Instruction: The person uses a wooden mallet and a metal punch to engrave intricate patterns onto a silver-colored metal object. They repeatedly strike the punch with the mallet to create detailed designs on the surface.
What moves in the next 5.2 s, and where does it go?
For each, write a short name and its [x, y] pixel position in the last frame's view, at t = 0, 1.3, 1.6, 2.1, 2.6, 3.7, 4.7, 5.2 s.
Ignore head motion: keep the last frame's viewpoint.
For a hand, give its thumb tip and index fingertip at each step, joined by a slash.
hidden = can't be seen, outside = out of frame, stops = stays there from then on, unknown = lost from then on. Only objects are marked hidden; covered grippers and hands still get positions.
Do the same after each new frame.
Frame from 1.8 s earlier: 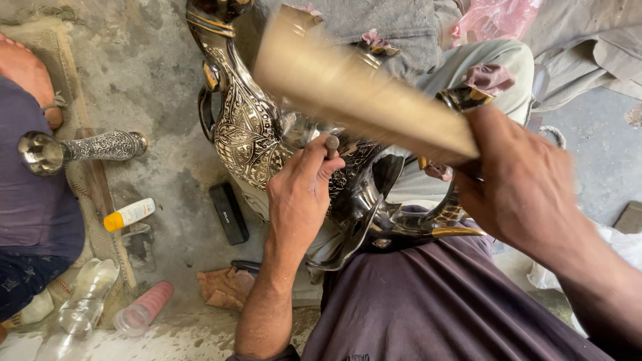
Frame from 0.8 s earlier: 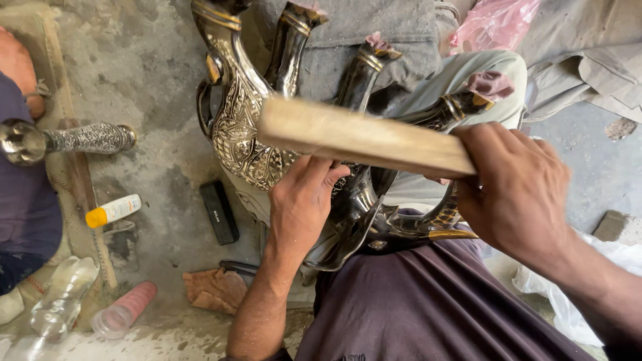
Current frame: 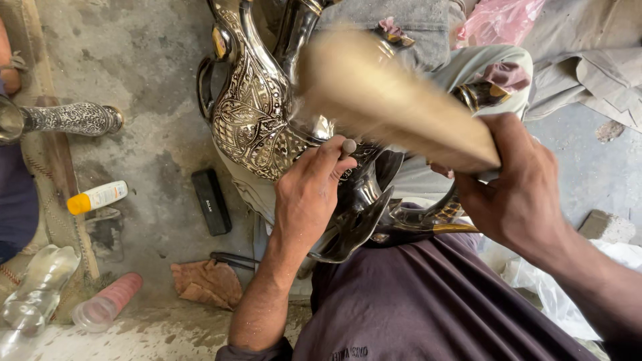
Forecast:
wooden mallet stick: [406, 108] [424, 92] [403, 141] [445, 98] [373, 145] [354, 154] [530, 12] [353, 65]
metal engraving punch: [347, 148] [359, 148] [360, 150] [360, 154] hidden hidden [317, 126] [314, 127]
engraved metal elephant statue: [306, 135] [312, 136] [301, 155] [311, 136] [306, 121] [313, 130] [308, 135] [294, 131]
left hand: [345, 162]/[345, 142] [353, 168]/[350, 147] [354, 169]/[346, 145] [356, 172]/[353, 146] [357, 175]/[347, 153] [350, 178]/[340, 164] [339, 134]/[325, 132] [333, 127]/[320, 129]
right hand: [460, 166]/[471, 132] [454, 167]/[461, 139] [481, 152]/[482, 134] [465, 162]/[477, 136] [464, 143]/[460, 118] [442, 143]/[420, 111] [490, 94]/[533, 26] [441, 16]/outside

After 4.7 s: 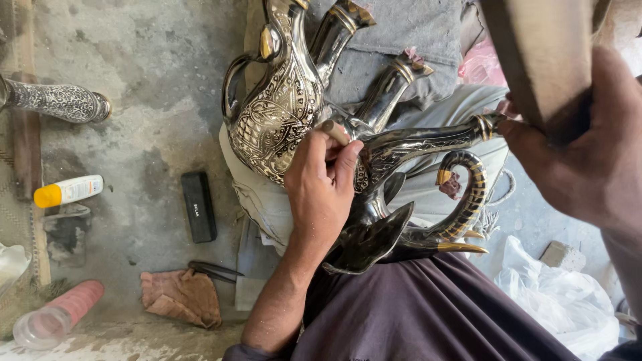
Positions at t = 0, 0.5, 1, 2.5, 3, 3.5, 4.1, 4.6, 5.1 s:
wooden mallet stick: [547, 60] [390, 78] [381, 48] [411, 66] [400, 47] [432, 91] [431, 56] [440, 85] [435, 103]
metal engraving punch: [337, 132] [332, 133] [324, 127] [333, 133] [335, 136] [344, 146] [347, 143] [351, 147] hidden
engraved metal elephant statue: [326, 140] [311, 134] [310, 124] [306, 135] [308, 129] [308, 134] stops
left hand: [359, 143]/[344, 139] [353, 136]/[338, 136] [349, 136]/[335, 137] [352, 142]/[336, 144] [352, 146]/[343, 145] [356, 150]/[345, 146] [363, 156]/[350, 150] [363, 160]/[351, 147] [368, 161]/[354, 149]
right hand: [503, 123]/[550, 71] [480, 49]/[451, 16] [490, 56]/[457, 21] [526, 48]/[467, 26] [495, 44]/[454, 16] [537, 52]/[488, 30] [525, 68]/[485, 47] [520, 80]/[491, 59] [510, 80]/[492, 50]

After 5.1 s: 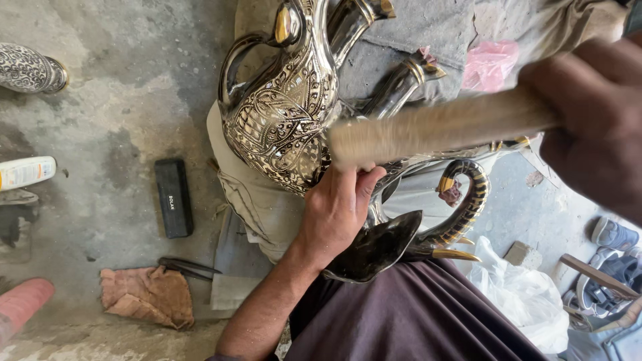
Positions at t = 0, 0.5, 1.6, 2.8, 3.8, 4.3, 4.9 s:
wooden mallet stick: [461, 123] [466, 127] [583, 91] [495, 176] [478, 223] [519, 229] [476, 214]
metal engraving punch: hidden hidden [370, 176] hidden [412, 202] [413, 202] [406, 200]
engraved metal elephant statue: [321, 140] [323, 143] [335, 143] [352, 144] [357, 149] [355, 145] [347, 143]
left hand: [381, 174]/[367, 159] [381, 177]/[365, 154] [380, 186]/[380, 171] [386, 196]/[395, 173] [385, 191]/[413, 185] [389, 190]/[416, 187] [387, 193]/[404, 186]
right hand: [543, 110]/[533, 79] [538, 116]/[529, 88] [550, 139]/[557, 115] [530, 163]/[543, 165] [499, 221]/[503, 221] [501, 225]/[501, 228] [503, 211]/[512, 218]

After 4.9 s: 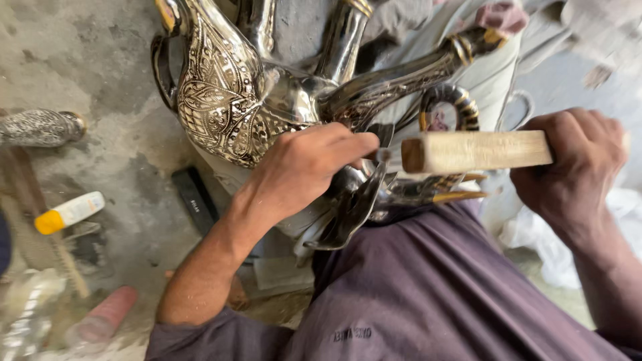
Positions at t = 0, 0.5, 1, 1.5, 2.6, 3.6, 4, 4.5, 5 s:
wooden mallet stick: [492, 149] [549, 58] [305, 168] [296, 174] [588, 61] outside [355, 21] [364, 51] [361, 49]
metal engraving punch: [379, 155] [295, 179] hidden hidden [198, 220] [332, 89] [334, 90] [335, 89] [317, 93]
engraved metal elephant statue: [283, 115] [271, 137] [287, 121] [281, 130] [288, 132] [291, 106] [288, 106] [290, 105] [297, 112]
left hand: [357, 154]/[372, 142] [318, 175]/[304, 170] [329, 175]/[319, 175] [319, 182]/[313, 172] [207, 211]/[189, 211] [342, 110]/[330, 78] [344, 112]/[329, 81] [345, 113]/[332, 85] [330, 102]/[317, 77]
right hand: [526, 137]/[538, 142] [493, 126]/[526, 90] [341, 118]/[334, 108] [323, 136]/[323, 122] [534, 69]/[548, 66] [435, 121]/[467, 64] [431, 128]/[454, 101] [436, 131]/[462, 94] [436, 133]/[459, 97]

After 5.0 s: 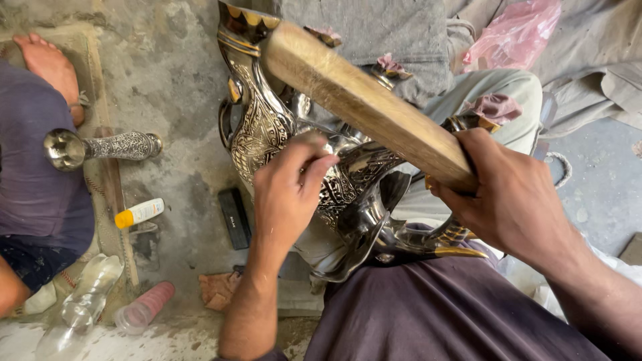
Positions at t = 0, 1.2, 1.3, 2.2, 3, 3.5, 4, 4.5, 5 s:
wooden mallet stick: [373, 108] [243, 142] [342, 157] [315, 164] [311, 191] [279, 206] [253, 206] [361, 164] [461, 102]
metal engraving punch: [324, 148] hidden hidden hidden hidden hidden hidden hidden [350, 153]
engraved metal elephant statue: [316, 155] [332, 185] [318, 178] [320, 186] [305, 157] [311, 150] [307, 144] [310, 144] [319, 155]
left hand: [334, 156]/[325, 136] [326, 175]/[314, 171] [325, 173]/[313, 169] [306, 175]/[292, 173] [323, 186]/[304, 174] [323, 188]/[313, 183] [322, 188]/[320, 184] [320, 177]/[306, 168] [355, 170]/[351, 139]
right hand: [436, 187]/[461, 156] [410, 139]/[398, 121] [414, 134]/[402, 125] [430, 141]/[424, 124] [341, 167]/[369, 165] [386, 155]/[392, 145] [403, 164]/[397, 137] [439, 156]/[438, 149] [457, 201]/[493, 152]

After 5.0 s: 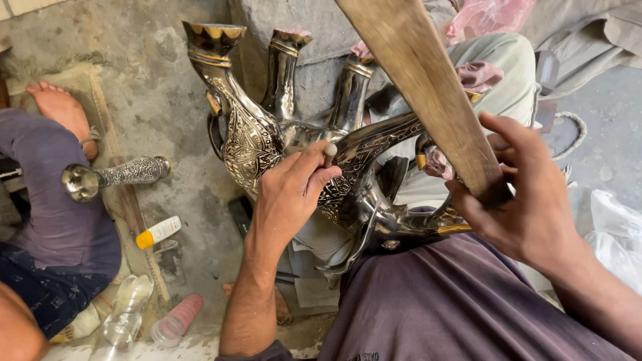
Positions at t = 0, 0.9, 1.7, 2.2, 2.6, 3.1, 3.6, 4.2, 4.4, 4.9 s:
wooden mallet stick: [431, 85] [383, 124] [415, 105] [419, 112] [396, 113] [376, 130] [386, 142] [524, 92] [449, 124] [425, 147]
metal engraving punch: [329, 154] [341, 152] [357, 152] [352, 155] [355, 155] [354, 155] [351, 154] [322, 179] [320, 177] hidden
left hand: [338, 170]/[327, 141] [340, 172]/[343, 142] [336, 172]/[354, 145] [340, 173]/[347, 148] [343, 173]/[350, 148] [336, 174]/[350, 155] [335, 172]/[340, 151] [329, 182]/[320, 169] stops
right hand: [445, 186]/[475, 130] [436, 222]/[455, 168] [436, 208]/[467, 154] [425, 216]/[449, 169] [432, 220]/[458, 174] [428, 229]/[448, 186] [427, 225]/[442, 185] [474, 162]/[500, 123] [472, 147]/[488, 125] [466, 153]/[464, 134]

